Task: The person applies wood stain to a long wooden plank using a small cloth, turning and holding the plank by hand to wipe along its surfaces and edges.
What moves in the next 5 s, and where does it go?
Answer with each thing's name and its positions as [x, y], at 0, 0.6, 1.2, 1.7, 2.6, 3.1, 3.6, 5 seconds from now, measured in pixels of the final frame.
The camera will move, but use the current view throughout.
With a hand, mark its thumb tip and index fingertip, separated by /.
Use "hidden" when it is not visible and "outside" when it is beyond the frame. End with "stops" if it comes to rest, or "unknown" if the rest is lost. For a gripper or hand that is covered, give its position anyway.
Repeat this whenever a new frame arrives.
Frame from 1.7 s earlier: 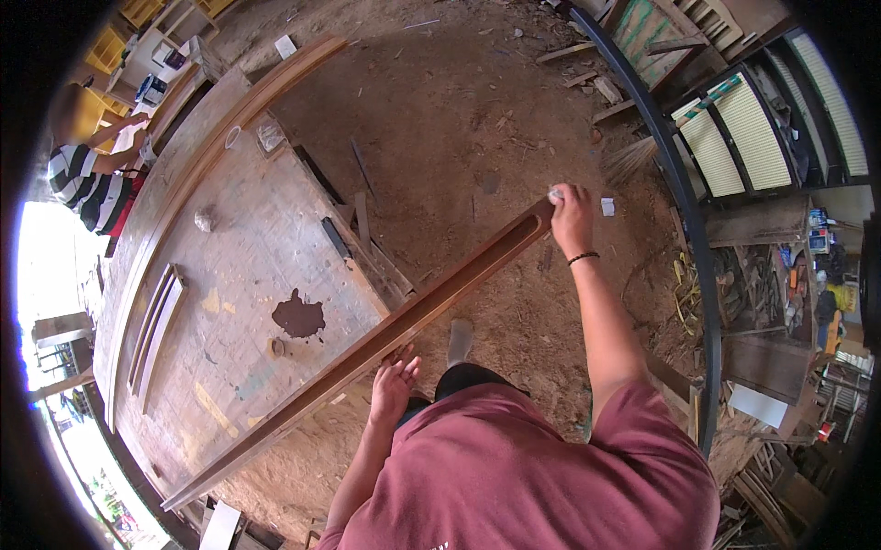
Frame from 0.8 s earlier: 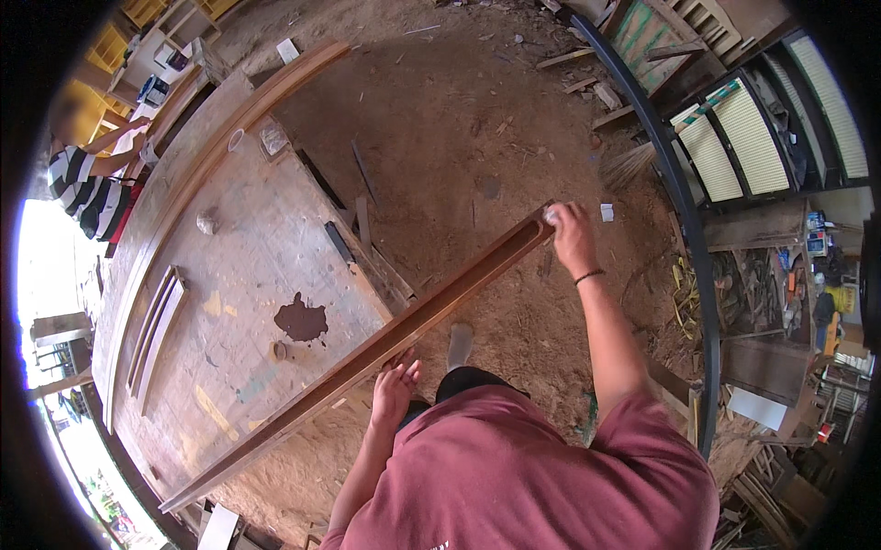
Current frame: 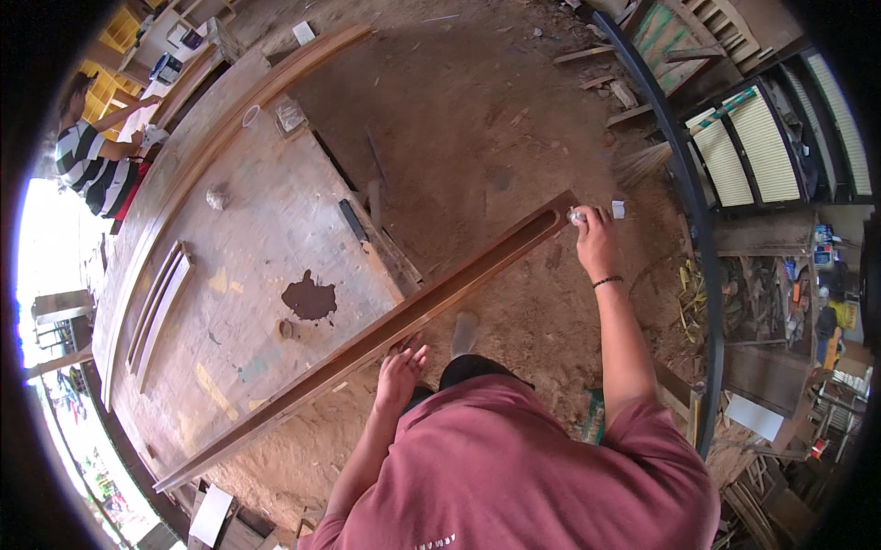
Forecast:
small stained white cloth: [577, 216] [489, 275] [431, 312] [459, 294] [374, 348] [340, 371] [319, 380] [282, 411]
left hand: [405, 352]/[408, 338] [402, 355]/[405, 340] [377, 376]/[383, 371] [380, 396]/[382, 380] [325, 410]/[279, 392] unknown
right hand: [576, 223]/[575, 215] [497, 276]/[494, 266] [439, 317]/[432, 310] [465, 298]/[460, 291] [378, 353]/[375, 346] [343, 375]/[342, 370] [324, 383]/[319, 379] [288, 415]/[285, 410]

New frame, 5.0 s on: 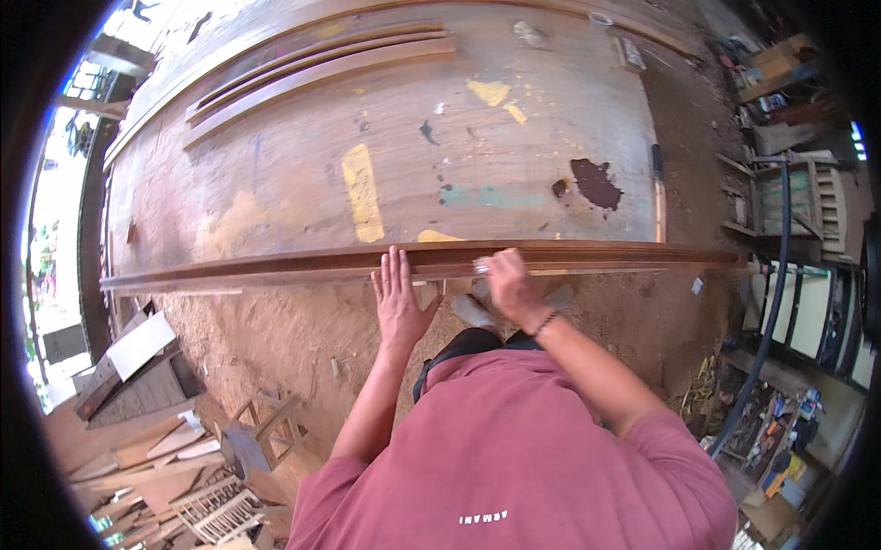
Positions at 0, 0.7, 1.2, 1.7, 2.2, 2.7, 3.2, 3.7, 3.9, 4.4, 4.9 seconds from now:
small stained white cloth: [482, 265] [605, 196] [610, 184] [639, 228] [605, 248] [629, 242] [554, 249] [594, 247] [544, 245] [468, 243] [459, 249]
left hand: [440, 298]/[402, 252] [431, 297]/[395, 253] [446, 300]/[403, 255] [462, 293]/[416, 250] [464, 296]/[416, 253] unknown
right hand: [492, 274]/[485, 267] [604, 198]/[608, 191] [613, 184]/[612, 185] [643, 229]/[641, 224] [611, 256]/[609, 244] [632, 247]/[630, 239] [562, 260]/[555, 253] [601, 254]/[595, 244] [553, 255]/[547, 245] [477, 250]/[470, 243] [470, 253]/[462, 246]

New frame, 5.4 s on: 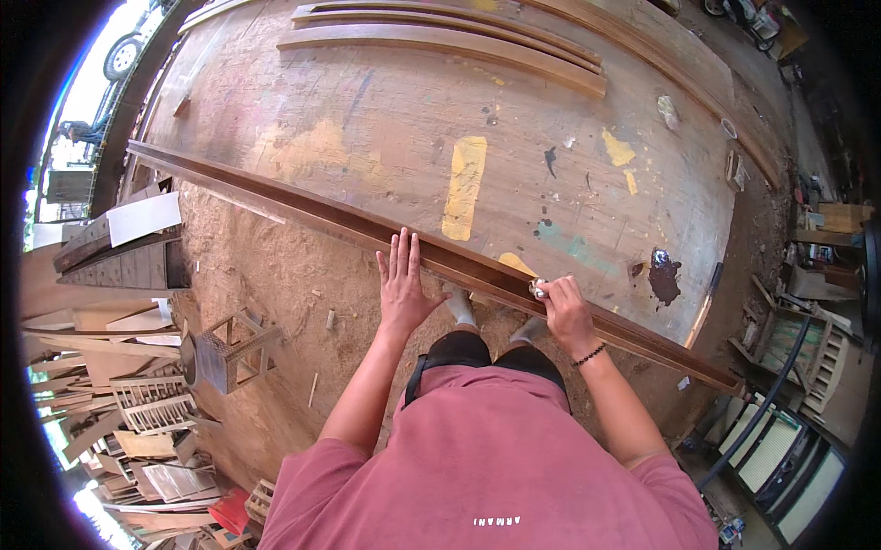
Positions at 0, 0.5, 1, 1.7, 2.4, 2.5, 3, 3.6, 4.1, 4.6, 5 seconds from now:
small stained white cloth: [538, 289] [478, 253] [413, 228] [388, 222] [355, 202] [377, 210] [312, 191] [625, 250] [682, 322] [665, 287] [683, 304]
right hand: [545, 295]/[541, 285] [486, 259]/[483, 250] [424, 231]/[422, 228] [400, 225]/[395, 220] [364, 206]/[363, 201] [381, 214]/[380, 209] [317, 193]/[316, 188] [627, 255]/[627, 251] [682, 320]/[688, 321] [663, 288]/[668, 286] [681, 308]/[683, 306]

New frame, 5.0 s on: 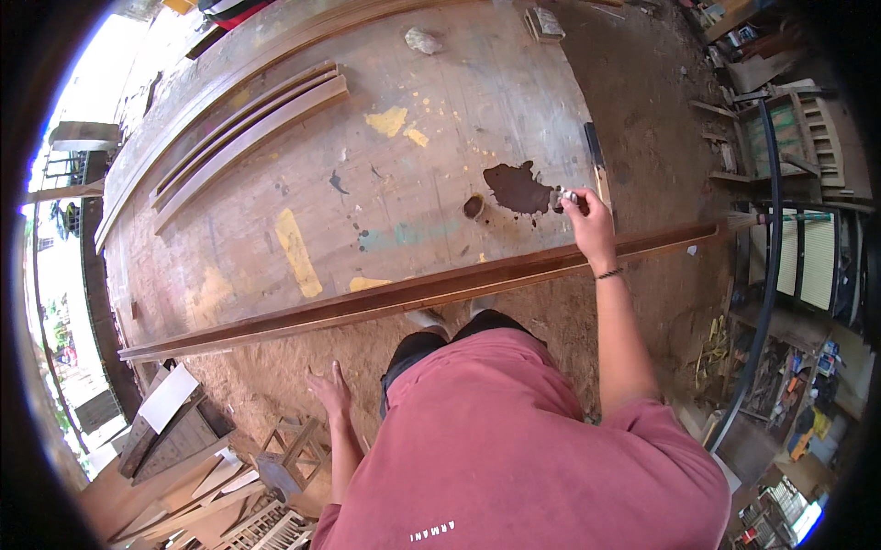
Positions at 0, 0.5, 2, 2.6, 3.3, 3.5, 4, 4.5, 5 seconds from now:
small stained white cloth: [563, 197] [548, 277] [523, 277] [590, 260] [346, 318] [403, 304] [347, 317] [275, 327] [250, 336]
left hand: [334, 364]/[304, 369] [322, 359]/[294, 362] [295, 349]/[262, 328] [294, 347]/[258, 325] [298, 356]/[265, 328] unknown
right hand: [562, 202]/[566, 197] [548, 282]/[552, 272] [529, 285]/[525, 274] [594, 265]/[593, 256] [361, 322]/[353, 315] [404, 311]/[398, 301] [348, 326]/[342, 314] [283, 332]/[280, 325] [259, 340]/[254, 333]

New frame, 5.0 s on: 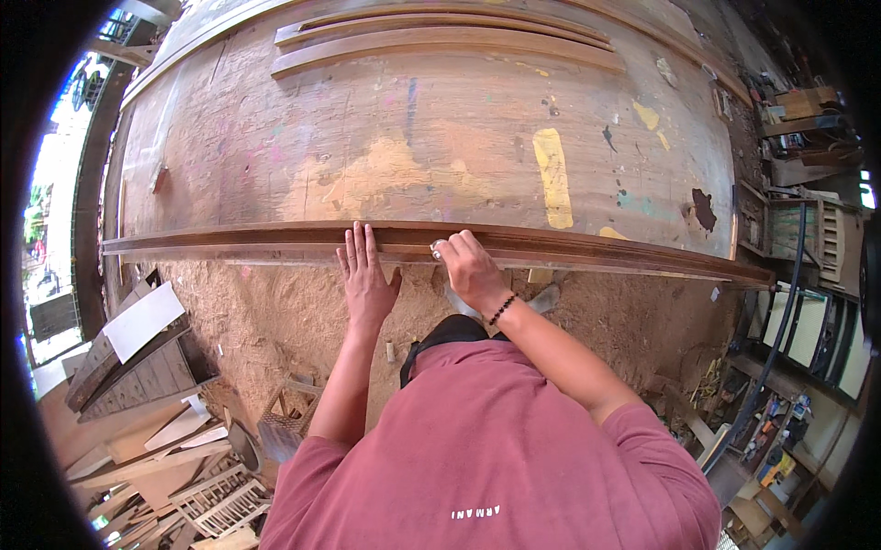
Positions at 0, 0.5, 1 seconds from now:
small stained white cloth: [438, 250] [441, 253] [480, 250]
left hand: [397, 272]/[365, 226] [396, 272]/[367, 227] [363, 273]/[323, 235]
right hand: [456, 258]/[448, 247] [456, 258]/[447, 252] [488, 255]/[481, 250]

